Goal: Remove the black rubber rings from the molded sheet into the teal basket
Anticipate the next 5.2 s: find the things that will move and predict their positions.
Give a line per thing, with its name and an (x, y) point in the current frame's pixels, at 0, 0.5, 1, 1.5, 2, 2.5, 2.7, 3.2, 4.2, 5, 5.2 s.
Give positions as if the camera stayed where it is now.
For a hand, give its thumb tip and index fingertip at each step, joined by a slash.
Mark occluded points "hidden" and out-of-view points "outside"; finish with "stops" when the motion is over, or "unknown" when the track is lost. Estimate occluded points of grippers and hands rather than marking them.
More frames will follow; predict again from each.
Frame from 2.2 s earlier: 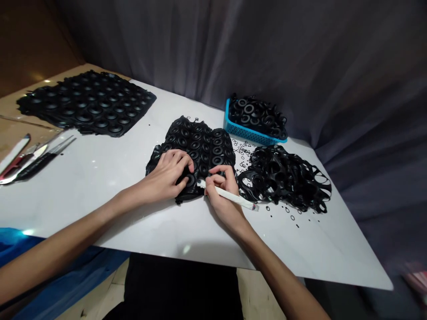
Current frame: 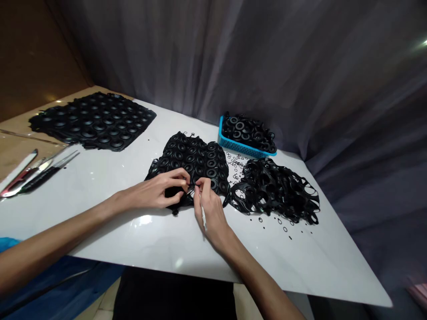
white craft knife: (204, 216) (203, 215) (201, 220) (225, 210) (178, 204) (190, 228) (195, 227) (258, 148) (265, 119) (292, 125) (247, 188)
black molded rubber sheet: (190, 167) (190, 166) (190, 167) (187, 166) (188, 166) (186, 171) (187, 170) (191, 176) (189, 176) stops
left hand: (183, 192)/(187, 195) (189, 191)/(184, 192) (180, 187)/(191, 186) (183, 194)/(191, 182) (178, 205)/(190, 171) (182, 207)/(194, 197) (183, 208)/(194, 200) (189, 187)/(196, 186) (178, 159)/(155, 166) (177, 166)/(157, 168) (179, 169)/(161, 168)
right hand: (197, 188)/(194, 185) (196, 189)/(193, 186) (195, 190)/(189, 187) (209, 187)/(206, 186) (177, 189)/(177, 188) (195, 201)/(198, 214) (198, 202)/(200, 218) (256, 139)/(258, 149) (262, 123)/(266, 125) (284, 119)/(267, 124) (240, 169)/(221, 176)

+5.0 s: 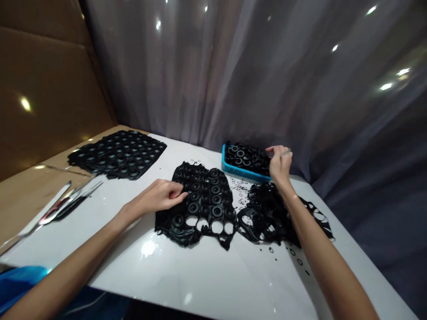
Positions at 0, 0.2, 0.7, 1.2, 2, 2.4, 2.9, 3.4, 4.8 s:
white craft knife: (286, 154) (250, 215) (214, 236) (211, 232) (209, 235) (207, 236) (202, 237) (192, 244) (199, 231)
left hand: (185, 195)/(168, 197) (188, 197)/(172, 197) (178, 220)/(180, 207) (176, 217)/(179, 209) (186, 215)/(169, 215) (184, 219)/(172, 202) (179, 218)/(168, 203) (176, 215)/(167, 202) (178, 217)/(172, 198)
right hand: (277, 149)/(263, 153) (242, 197)/(225, 203) (191, 220)/(189, 223) (189, 219)/(187, 223) (190, 219)/(186, 223) (190, 220)/(185, 224) (188, 220)/(185, 217) (188, 216)/(185, 214) (191, 215)/(191, 213)

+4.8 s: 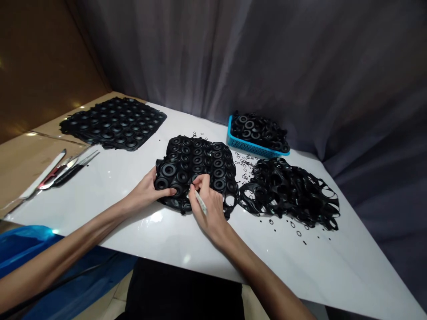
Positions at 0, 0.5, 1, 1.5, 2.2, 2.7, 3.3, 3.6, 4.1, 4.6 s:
white craft knife: (200, 202) (206, 192) (230, 197) (185, 214) (272, 128) (274, 117) (234, 199) (220, 205) (220, 208) (216, 209)
black molded rubber sheet: (197, 172) (199, 172) (200, 172) (200, 171) (205, 176) (206, 175) (202, 169) (201, 169) stops
left hand: (179, 187)/(173, 168) (181, 192)/(181, 188) (180, 189)/(184, 182) (185, 179)/(182, 177) (183, 189)/(186, 197) (186, 184)/(193, 189) (188, 187)/(187, 196) (183, 184)/(177, 187) (182, 186)/(175, 191) (181, 189)/(172, 196)
right hand: (193, 186)/(192, 184) (193, 180)/(196, 179) (219, 176)/(209, 178) (187, 190)/(187, 189) (274, 127)/(274, 128) (280, 118)/(277, 124) (207, 179)/(205, 184) (195, 187)/(195, 189) (194, 189)/(195, 194) (192, 191)/(193, 198)

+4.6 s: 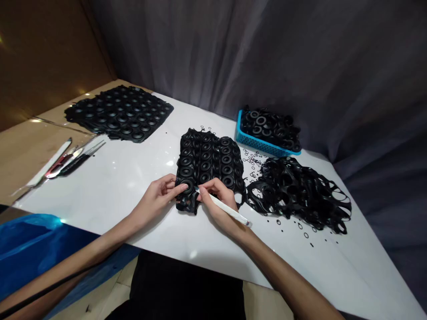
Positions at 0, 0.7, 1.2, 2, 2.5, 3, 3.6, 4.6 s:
white craft knife: (225, 208) (212, 210) (246, 201) (198, 231) (261, 180) (285, 113) (292, 177) (286, 213)
black rubber ring: (188, 187) (188, 187) (188, 191) (205, 203) (269, 166) hidden hidden hidden
left hand: (190, 185)/(179, 192) (190, 186)/(184, 196) (190, 181)/(195, 190) (198, 184)/(192, 195) (175, 181)/(165, 195) unknown
right hand: (201, 187)/(201, 195) (199, 185)/(199, 188) (217, 181)/(217, 178) (201, 204)/(207, 219) (265, 162)/(268, 178) (288, 115)/(289, 121) (279, 153)/(262, 165) (260, 190)/(257, 192)

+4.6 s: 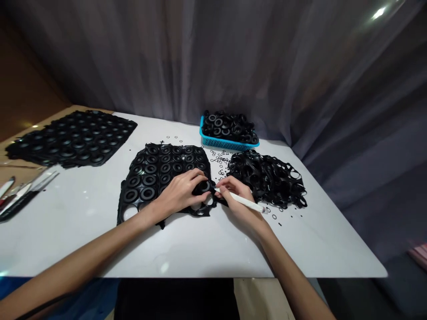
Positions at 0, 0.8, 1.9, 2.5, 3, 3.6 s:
white craft knife: (244, 201) (239, 204) (231, 201) (234, 197) (211, 207) (217, 208)
black rubber ring: (204, 186) (204, 186) hidden hidden hidden (218, 188)
left hand: (208, 192)/(207, 182) (206, 189)/(205, 181) (208, 188)/(216, 186) (206, 192)/(200, 189) (208, 201)/(213, 184) (210, 197)/(215, 189)
right hand: (219, 185)/(218, 188) (217, 187)/(214, 189) (220, 185)/(217, 180) (222, 184)/(220, 180) (208, 188)/(214, 192) (224, 186)/(228, 200)

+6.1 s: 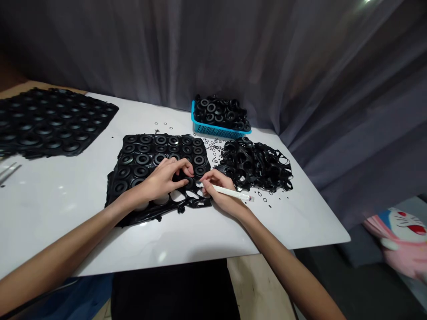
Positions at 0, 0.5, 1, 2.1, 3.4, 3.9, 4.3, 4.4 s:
white craft knife: (228, 192) (225, 195) (213, 197) (215, 193) (199, 192) (228, 137) (222, 100) (221, 100)
black molded rubber sheet: (159, 174) (160, 174) (158, 175) (158, 178) (155, 178) (154, 178) stops
black rubber ring: (190, 182) (190, 182) hidden hidden (210, 180) hidden hidden hidden
left hand: (190, 180)/(191, 176) (193, 180)/(192, 176) (191, 180)/(191, 177) (195, 174)/(192, 176) (187, 175)/(188, 177) (189, 183)/(190, 185) (182, 162)/(189, 152) (178, 159)/(185, 139)
right hand: (203, 180)/(202, 182) (202, 182)/(201, 179) (196, 181)/(193, 179) (200, 180)/(199, 177) (208, 173)/(206, 187) (231, 127)/(231, 137) (228, 91)/(228, 97) (227, 92)/(228, 98)

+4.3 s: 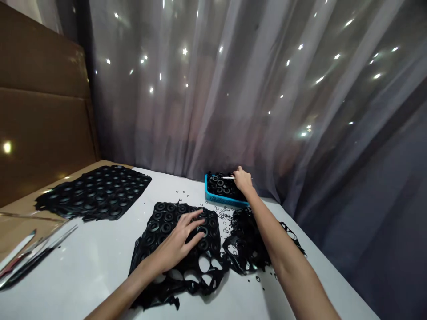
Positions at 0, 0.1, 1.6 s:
white craft knife: (228, 178) (227, 178) (226, 278)
left hand: (202, 232)/(207, 223) (199, 229)/(205, 212) (189, 254)/(182, 249)
right hand: (232, 173)/(232, 176) (231, 173)/(232, 177) (202, 253)/(199, 253)

